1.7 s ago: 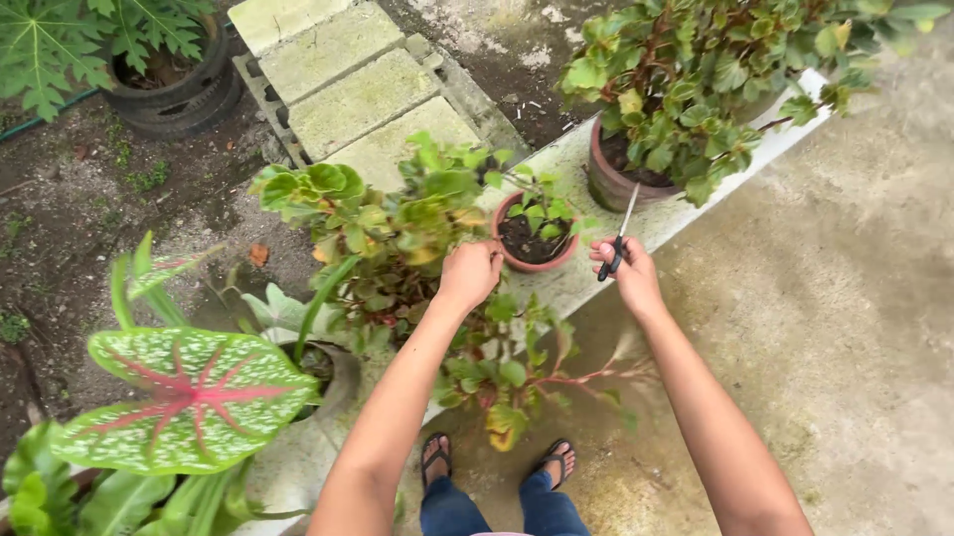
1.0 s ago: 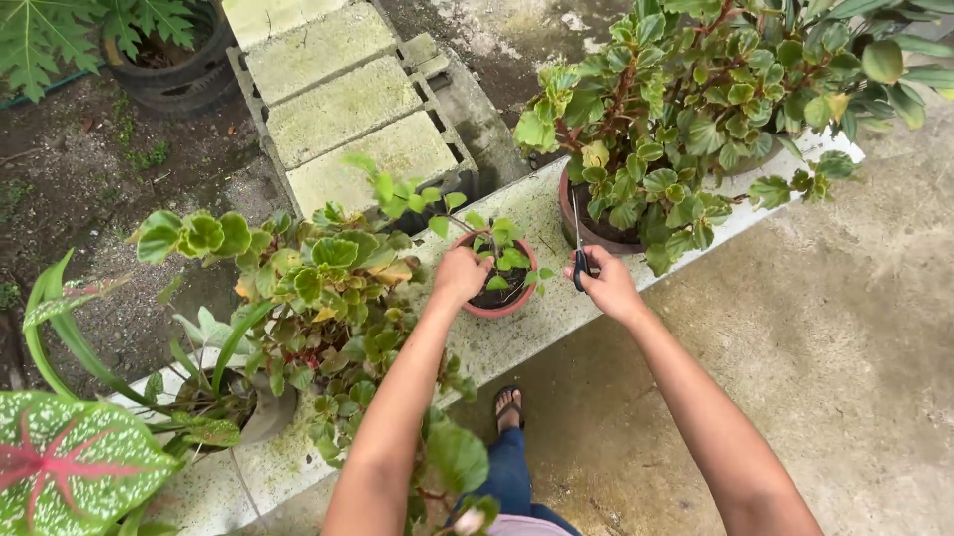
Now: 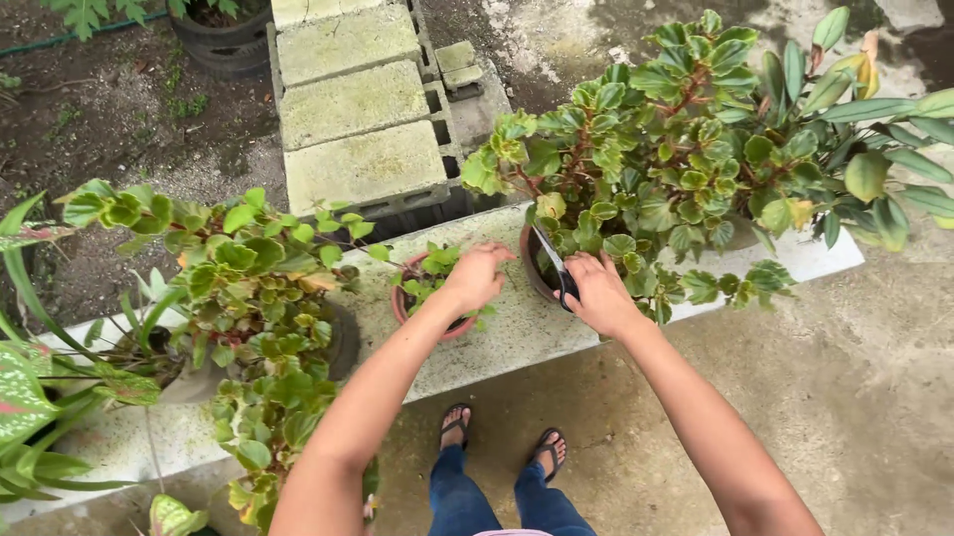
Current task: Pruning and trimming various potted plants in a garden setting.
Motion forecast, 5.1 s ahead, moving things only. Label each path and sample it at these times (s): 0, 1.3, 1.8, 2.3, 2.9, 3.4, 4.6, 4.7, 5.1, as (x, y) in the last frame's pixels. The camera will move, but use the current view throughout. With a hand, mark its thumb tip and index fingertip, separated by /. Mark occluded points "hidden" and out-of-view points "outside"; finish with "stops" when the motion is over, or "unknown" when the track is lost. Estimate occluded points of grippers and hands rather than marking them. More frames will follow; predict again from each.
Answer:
black-handled scissors: (559, 265) (615, 269) (619, 261) (681, 238) (649, 204) (676, 221) (645, 203) stops
left hand: (495, 277)/(513, 258) (580, 268)/(576, 283) (625, 335)/(621, 332) (574, 255)/(572, 260) (617, 248)/(617, 236) (555, 248)/(549, 231) (587, 281)/(577, 244) (581, 287)/(571, 254) (589, 296)/(573, 269)
right hand: (556, 293)/(566, 263) (624, 275)/(623, 253) (638, 274)/(628, 252) (669, 258)/(664, 249) (633, 221)/(622, 219) (656, 241)/(659, 221) (629, 217)/(635, 191) stops

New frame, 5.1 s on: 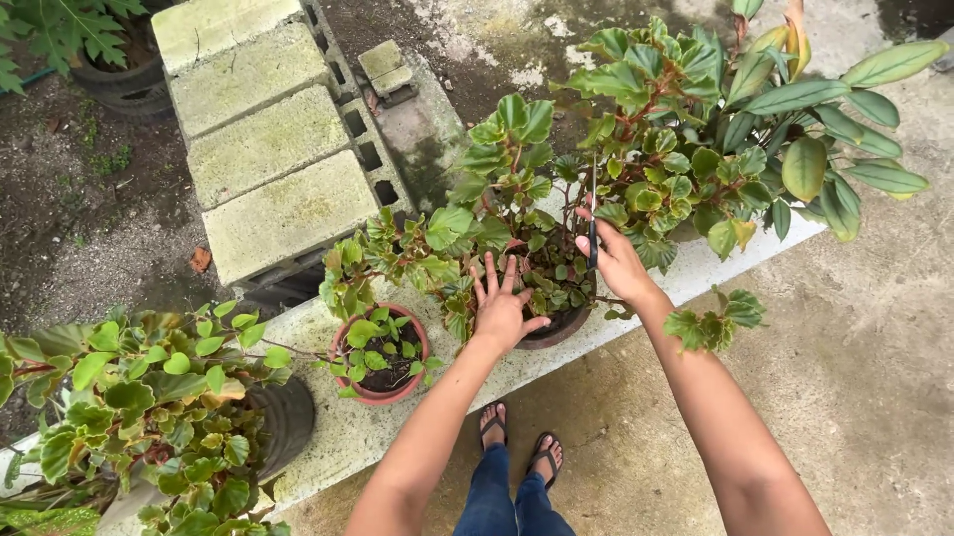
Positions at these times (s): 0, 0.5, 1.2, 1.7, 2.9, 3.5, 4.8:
black-handled scissors: (592, 222) (596, 229) (609, 286) (591, 288) (571, 285) (582, 285) (544, 285)
left hand: (548, 325)/(530, 294) (560, 245)/(544, 235) (555, 311)/(558, 265) (547, 274)/(551, 261) (555, 274)/(558, 270) (525, 248)/(536, 235) (513, 240)/(514, 243)
right hand: (577, 240)/(578, 208) (578, 249)/(583, 218) (599, 302)/(603, 279) (608, 298)/(614, 313) (586, 309)/(586, 309) (599, 299)/(596, 303) (560, 309)/(561, 297)

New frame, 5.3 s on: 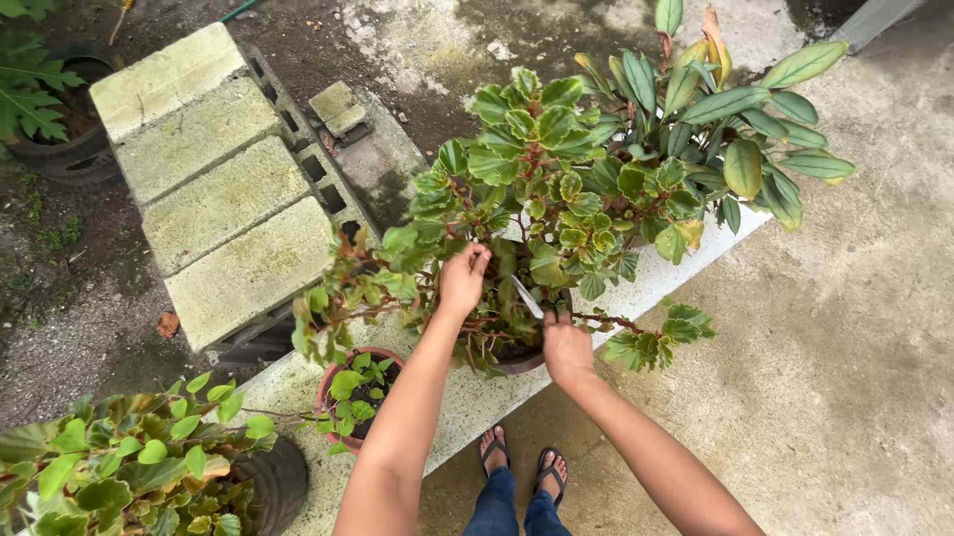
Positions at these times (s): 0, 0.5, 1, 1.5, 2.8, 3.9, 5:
black-handled scissors: (537, 310) (568, 310) (694, 305) (774, 268) (731, 160) (708, 152) (710, 161)
left hand: (487, 254)/(484, 256) (509, 266)/(511, 290) (623, 279)/(635, 269) (718, 254)/(710, 276) (648, 190)/(640, 188) (681, 178)/(667, 174) (639, 176)/(627, 168)
right hand: (561, 336)/(553, 320) (572, 326)/(572, 304) (716, 332)/(710, 299) (770, 298)/(780, 274) (733, 174)/(704, 159) (729, 157)/(689, 162) (719, 171)/(684, 167)

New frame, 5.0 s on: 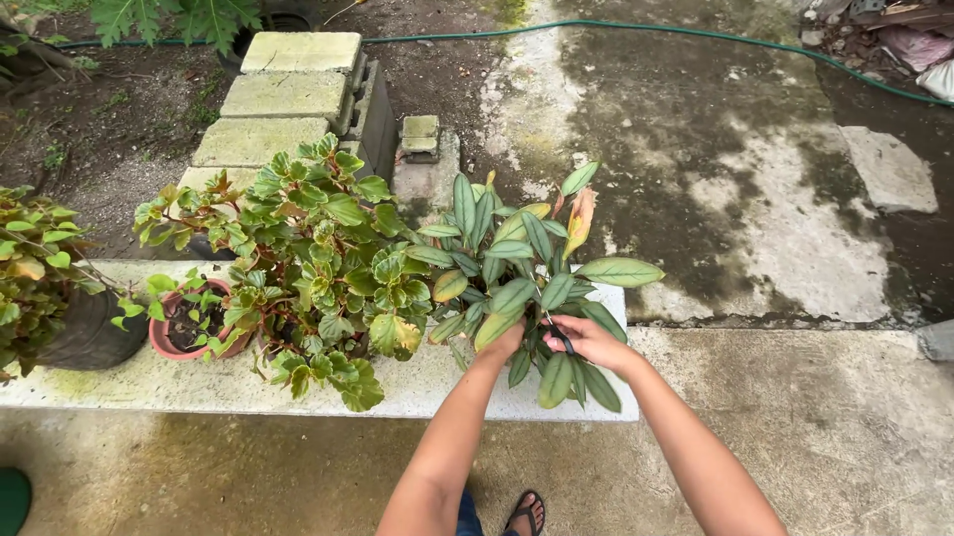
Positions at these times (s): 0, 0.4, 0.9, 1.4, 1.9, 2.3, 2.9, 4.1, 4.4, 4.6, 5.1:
black-handled scissors: (556, 332) (573, 348) (571, 357) (575, 352) (556, 349) (563, 342) (510, 369) (498, 358) (521, 349) (502, 331) (471, 269)
bunch of dry stems and leaf clippings: hidden hidden hidden hidden hidden hidden (442, 317) (440, 345) (438, 330) (439, 326) (441, 309)
left hand: (522, 310)/(522, 298) (495, 302)/(488, 292) (516, 316)/(517, 290) (535, 329)/(523, 298) (522, 305)/(518, 300) (516, 303)/(514, 298) (449, 316)/(454, 332) (440, 337)/(446, 348) (441, 320)/(443, 336) (437, 308)/(444, 309) (417, 286)/(435, 295)
right hand: (546, 343)/(539, 323) (562, 360)/(554, 345) (570, 366)/(559, 361) (562, 352)/(563, 362) (556, 334)/(547, 350) (567, 350)/(557, 353) (506, 373)/(506, 385) (487, 364)/(491, 369) (525, 373)/(513, 361) (517, 357)/(497, 341) (461, 277)/(456, 264)

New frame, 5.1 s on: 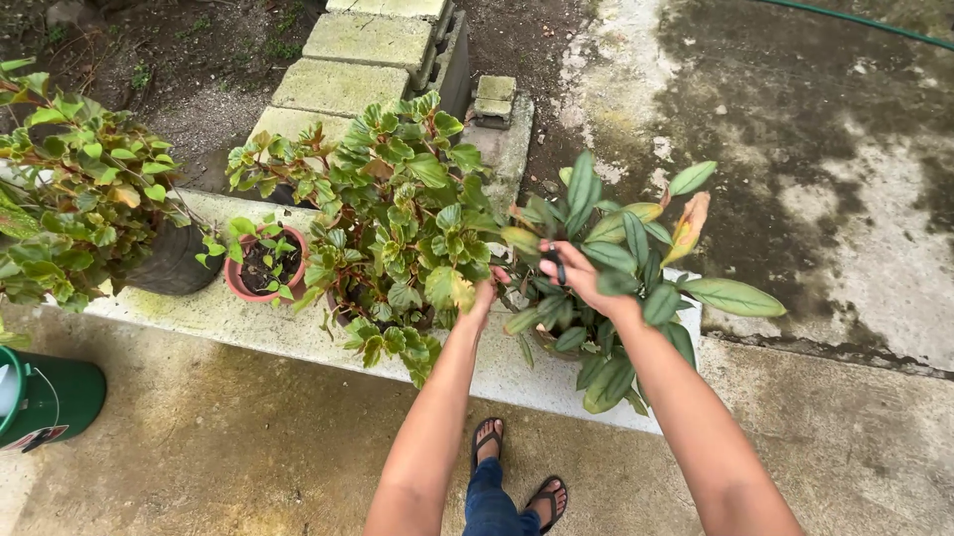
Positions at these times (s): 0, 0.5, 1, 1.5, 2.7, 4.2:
black-handled scissors: (552, 256) (566, 238) (591, 194) (578, 236) (603, 294) (577, 307)
bunch of dry stems and leaf clippings: (511, 291) (515, 273) (520, 255) (538, 284) (528, 297) (507, 354)
left hand: (488, 264)/(505, 275) (503, 250)/(507, 253) (556, 272)/(556, 268) (568, 296)/(566, 289) (547, 303)/(540, 309) (520, 331)/(524, 331)
right hand: (542, 263)/(535, 249) (558, 241)/(551, 235) (611, 199)/(570, 203) (577, 240)/(560, 234) (619, 314)/(586, 296) (611, 312)/(577, 298)

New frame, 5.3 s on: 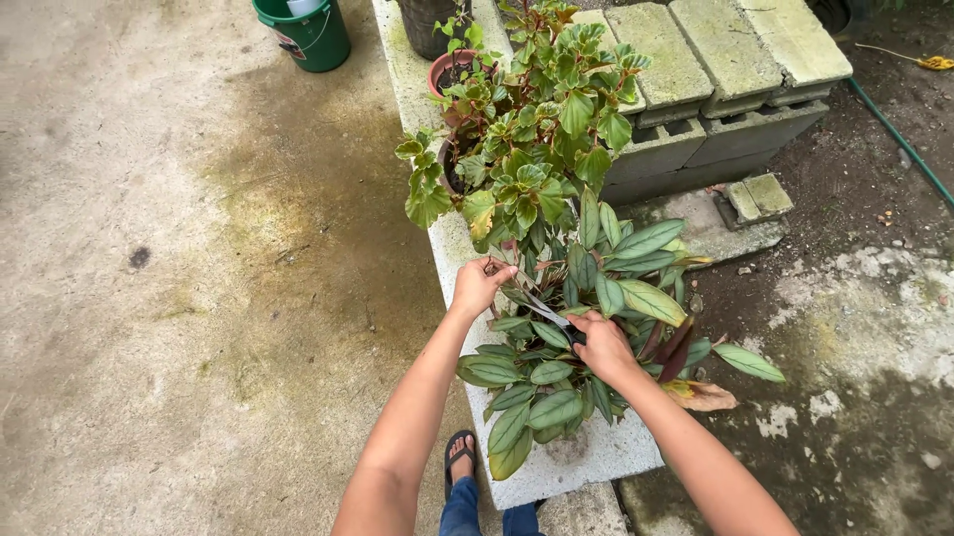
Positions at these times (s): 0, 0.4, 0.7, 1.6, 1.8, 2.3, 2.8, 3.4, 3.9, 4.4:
black-handled scissors: (565, 326) (575, 320) (574, 322) (575, 326) (576, 322) (577, 326) (570, 317) (584, 327) (588, 335) (585, 326)
bunch of dry stems and leaf clippings: (495, 271) (486, 275) (532, 272) (510, 282) (512, 279) (511, 278) (521, 282) (525, 285) (521, 290) (526, 276)
left hand: (518, 272)/(505, 275) (478, 235)/(479, 265) (544, 273)/(534, 268) (521, 285)/(512, 281) (525, 283)/(516, 280) (521, 280)/(508, 273) (534, 286)/(521, 277) (530, 302)/(527, 286) (524, 302)/(524, 291) (537, 301)/(539, 292)
right hand: (577, 349)/(569, 315) (583, 345)/(578, 312) (584, 350)/(579, 317) (585, 349)/(584, 321) (587, 346)/(584, 318) (587, 349)/(582, 320) (587, 329)/(575, 314) (591, 352)/(588, 322) (595, 361)/(594, 330) (595, 349)/(588, 322)

